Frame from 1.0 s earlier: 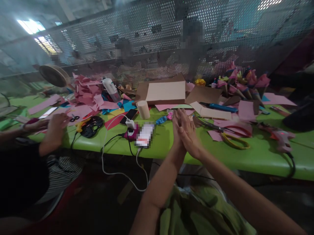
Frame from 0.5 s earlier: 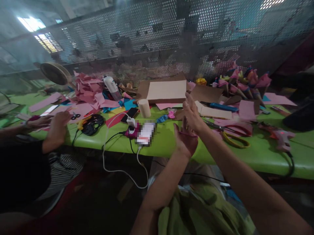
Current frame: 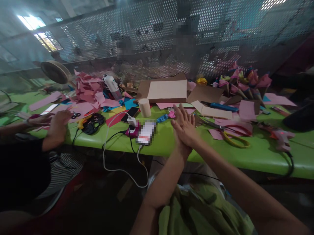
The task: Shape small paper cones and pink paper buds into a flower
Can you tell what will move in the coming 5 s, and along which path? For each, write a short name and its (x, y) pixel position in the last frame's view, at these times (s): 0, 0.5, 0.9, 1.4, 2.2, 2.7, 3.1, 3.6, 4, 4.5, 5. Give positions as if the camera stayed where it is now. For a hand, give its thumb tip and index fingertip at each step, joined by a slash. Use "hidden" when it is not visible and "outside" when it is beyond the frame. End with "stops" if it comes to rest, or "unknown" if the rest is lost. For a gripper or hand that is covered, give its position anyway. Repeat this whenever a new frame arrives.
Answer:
peach swirl paper cone with blue tip: hidden hidden hidden hidden hidden hidden hidden hidden (190, 116) (190, 117) (193, 106)
thin rolled pink paper strip: hidden hidden hidden hidden hidden (182, 132) (183, 132) (186, 127) (205, 112) (206, 107) (199, 112)
left hand: (186, 114)/(193, 110) (169, 121)/(184, 110) (173, 122)/(189, 109) (174, 121)/(190, 108) (169, 121)/(182, 108) (171, 123)/(187, 114) (174, 123)/(190, 118) (171, 122)/(185, 117) (184, 113)/(185, 110) (191, 124)/(186, 120) (197, 115)/(192, 109)
right hand: (171, 121)/(173, 105) (177, 116)/(177, 102) (176, 118)/(178, 102) (174, 116)/(176, 102) (173, 130)/(171, 115) (179, 115)/(178, 101) (180, 113)/(179, 100) (183, 127)/(180, 124) (202, 108)/(203, 108) (204, 107)/(203, 109) (199, 112)/(198, 113)

